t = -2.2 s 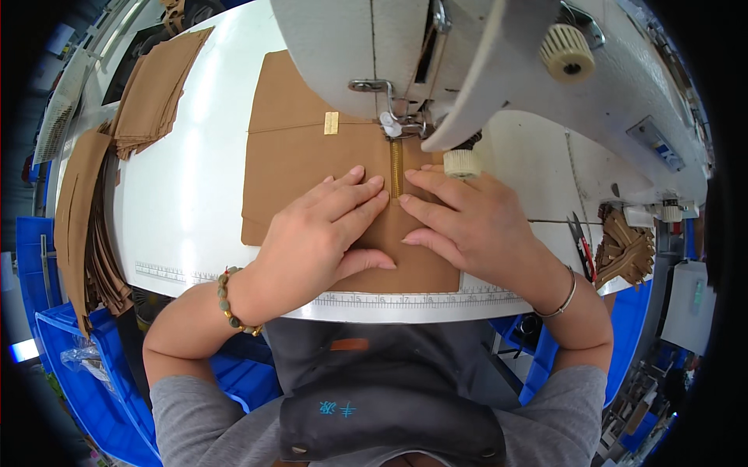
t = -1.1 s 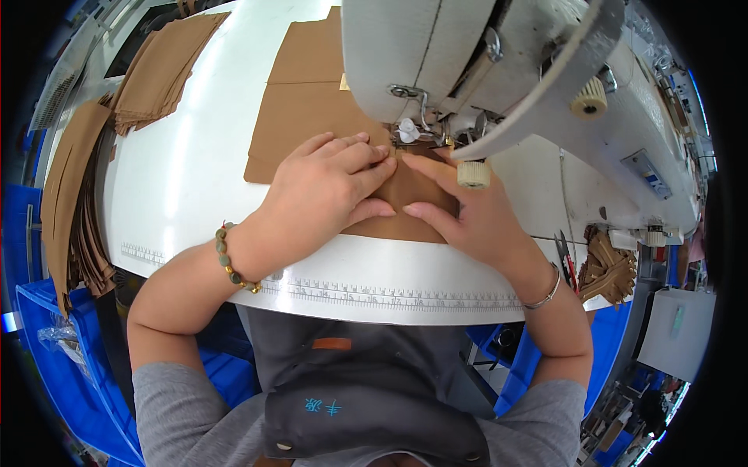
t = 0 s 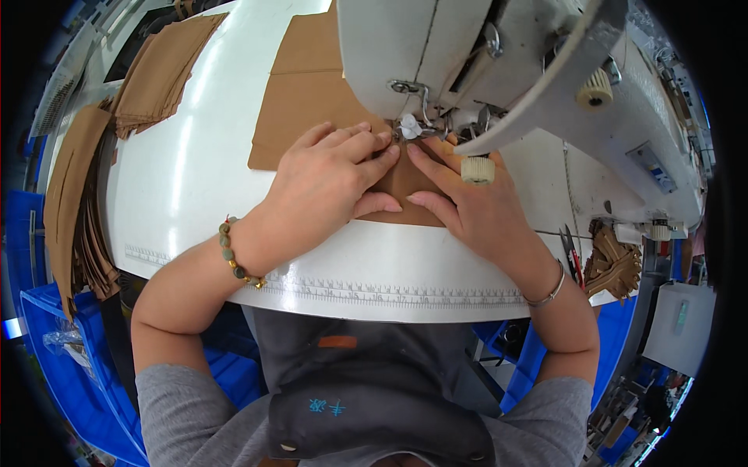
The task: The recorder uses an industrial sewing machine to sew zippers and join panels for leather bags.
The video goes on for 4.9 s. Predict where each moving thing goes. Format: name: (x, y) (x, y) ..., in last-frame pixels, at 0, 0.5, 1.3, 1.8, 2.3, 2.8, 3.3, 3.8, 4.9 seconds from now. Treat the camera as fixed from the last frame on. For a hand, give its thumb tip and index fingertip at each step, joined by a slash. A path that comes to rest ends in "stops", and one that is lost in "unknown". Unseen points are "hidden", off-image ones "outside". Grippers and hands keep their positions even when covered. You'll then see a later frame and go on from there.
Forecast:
brown leather panel with gold zipper: (354, 113) (355, 109) (359, 110) (359, 109) (356, 112) (448, 167) (452, 175) (454, 172) (511, 189)
left hand: (389, 209)/(395, 150) (393, 210)/(397, 147) (398, 206)/(397, 148) (397, 202)/(398, 149) (416, 230)/(420, 170) (373, 228)/(410, 198) (370, 229)/(403, 201) (369, 229)/(400, 201) (449, 206)/(499, 168)
right hand: (412, 200)/(413, 152) (414, 201)/(416, 157) (686, 235)/(683, 231) (690, 227)/(688, 219) (685, 230)/(685, 221) (685, 232)/(685, 221) unknown

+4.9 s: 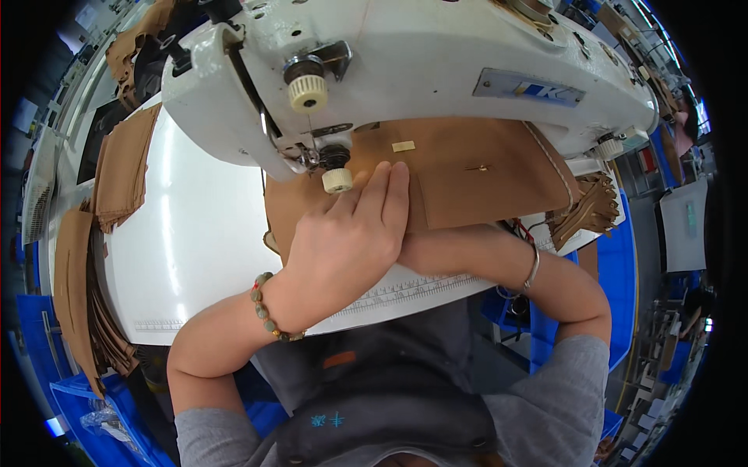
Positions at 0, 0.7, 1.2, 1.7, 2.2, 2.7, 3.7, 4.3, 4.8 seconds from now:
brown leather panel with gold zipper: (427, 175) (407, 186) (362, 183) (349, 168) (335, 178) (321, 169) (326, 173) (334, 182) (340, 182)
left hand: (370, 212)/(399, 163) (315, 233)/(347, 189) (292, 218)/(302, 180) (279, 213)/(308, 182) (305, 313)/(295, 309) (284, 146)/(280, 120) (302, 129)/(302, 109) (313, 240)/(303, 194) (322, 224)/(315, 182)
right hand: (375, 241)/(378, 233) (395, 174)/(399, 162) (419, 279)/(426, 254) (368, 206)/(351, 185) (372, 208)/(345, 187) (372, 202)/(348, 182) (372, 218)/(345, 187) (356, 255)/(348, 186) (364, 241)/(348, 172)

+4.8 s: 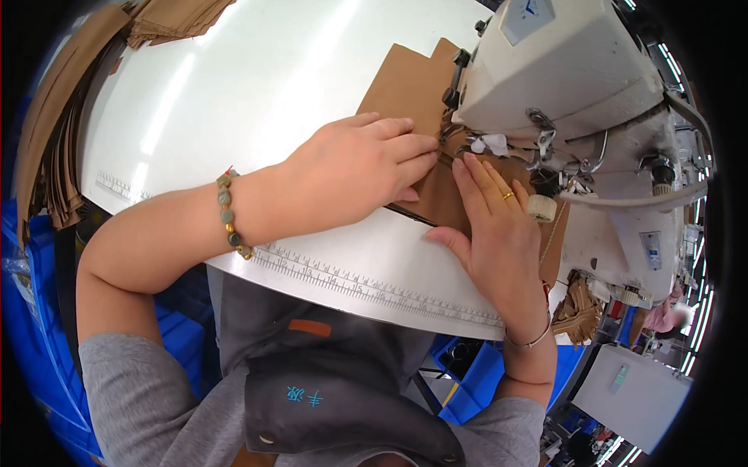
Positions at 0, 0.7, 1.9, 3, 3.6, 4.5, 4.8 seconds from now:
brown leather panel with gold zipper: (450, 169) (470, 162) (478, 158) (477, 162) (478, 176) (496, 198) (496, 199)
red and black thread snips: (543, 290) (543, 290) (543, 290) (543, 290) (543, 290) (558, 340) (558, 340)
left hand: (403, 194)/(429, 151) (422, 193)/(434, 153) (422, 191)/(427, 167) (420, 190)/(426, 169) (404, 202)/(435, 153) (398, 199)/(421, 147) (397, 201)/(421, 147)
right hand: (427, 235)/(460, 165) (656, 267)/(649, 262) (676, 291)/(665, 289) (663, 295)/(656, 286) (539, 284)/(554, 272) (542, 265)/(548, 246) (546, 264)/(552, 254)

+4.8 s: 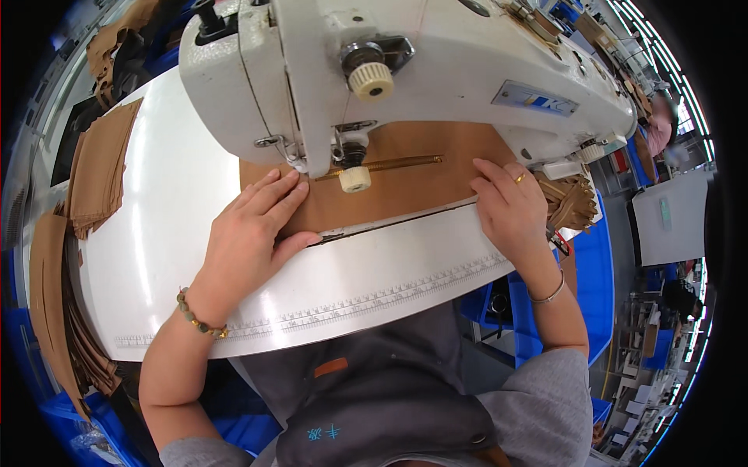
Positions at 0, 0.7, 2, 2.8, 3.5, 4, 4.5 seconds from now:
brown leather panel with gold zipper: (386, 177) (375, 171) (367, 171) (366, 175) (364, 174) (366, 170) (370, 165)
left hand: (312, 237)/(300, 186) (314, 241)/(305, 191) (315, 221)/(307, 186) (312, 214)/(306, 183) (313, 212)/(309, 180) stops
right hand: (482, 191)/(477, 180) (370, 208)/(359, 190) (340, 203)/(337, 184) (569, 101)/(570, 90) unknown

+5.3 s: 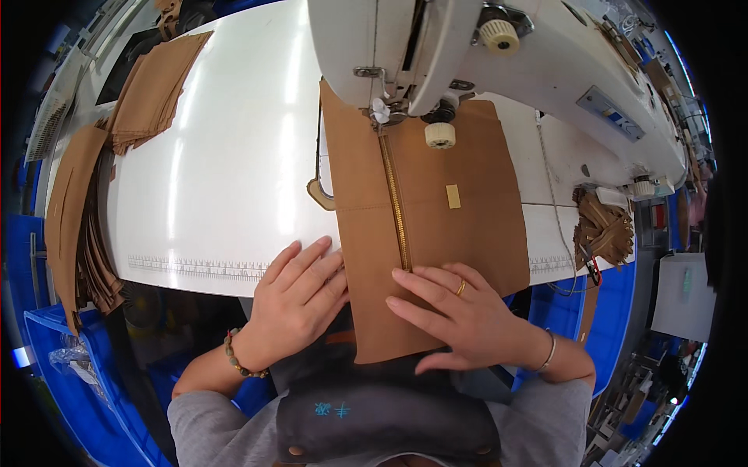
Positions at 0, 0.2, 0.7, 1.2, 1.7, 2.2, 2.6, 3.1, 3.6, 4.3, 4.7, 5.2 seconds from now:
brown leather panel with gold zipper: (427, 216) (423, 217) (419, 210) (429, 217) (442, 213) (431, 225) (428, 223) (413, 228) (417, 222) stops
left hand: (339, 288)/(346, 266) (346, 293)/(354, 269) (363, 304)/(377, 284) (377, 314)/(385, 282) (376, 312)/(382, 280) (363, 315)/(373, 289) (361, 312)/(373, 290) (353, 319)/(363, 302) (365, 255)/(372, 201) (373, 234)/(371, 152) (375, 234)/(373, 149) (377, 233)/(377, 149)
right hand: (415, 343)/(400, 309) (421, 328)/(397, 293) (459, 324)/(409, 293) (556, 216)/(539, 187) (483, 273)/(461, 263) (460, 231)/(447, 206) (503, 165)/(499, 142) (384, 301)/(374, 249) (394, 298)/(387, 248) (398, 243)/(391, 171) (397, 243)/(393, 174) (397, 242)/(397, 177)

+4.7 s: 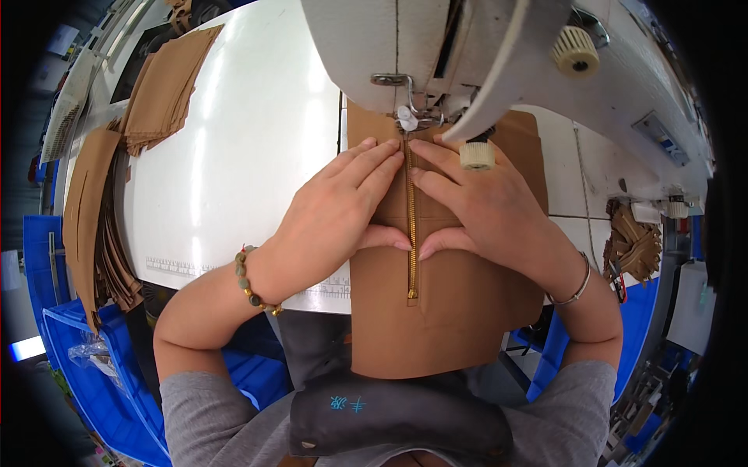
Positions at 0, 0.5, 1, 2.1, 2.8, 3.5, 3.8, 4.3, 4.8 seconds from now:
brown leather panel with gold zipper: (444, 233) (443, 232) (442, 230) (443, 228) (440, 201) (437, 194) (438, 192) (438, 186) (438, 182)
left hand: (399, 243)/(398, 152) (401, 242)/(403, 152) (399, 237)/(401, 149) (394, 274)/(393, 198) (395, 236)/(400, 152) (397, 217)/(397, 144) (393, 205)/(390, 145) (398, 209)/(401, 145) (361, 177)/(372, 146)
right hand: (423, 253)/(421, 180) (422, 252)/(425, 182) (421, 247)/(423, 178) (426, 283)/(426, 203) (425, 249)/(421, 173) (422, 235)/(420, 166) (420, 239)/(419, 175) (420, 230)/(420, 169) (410, 287)/(403, 243)

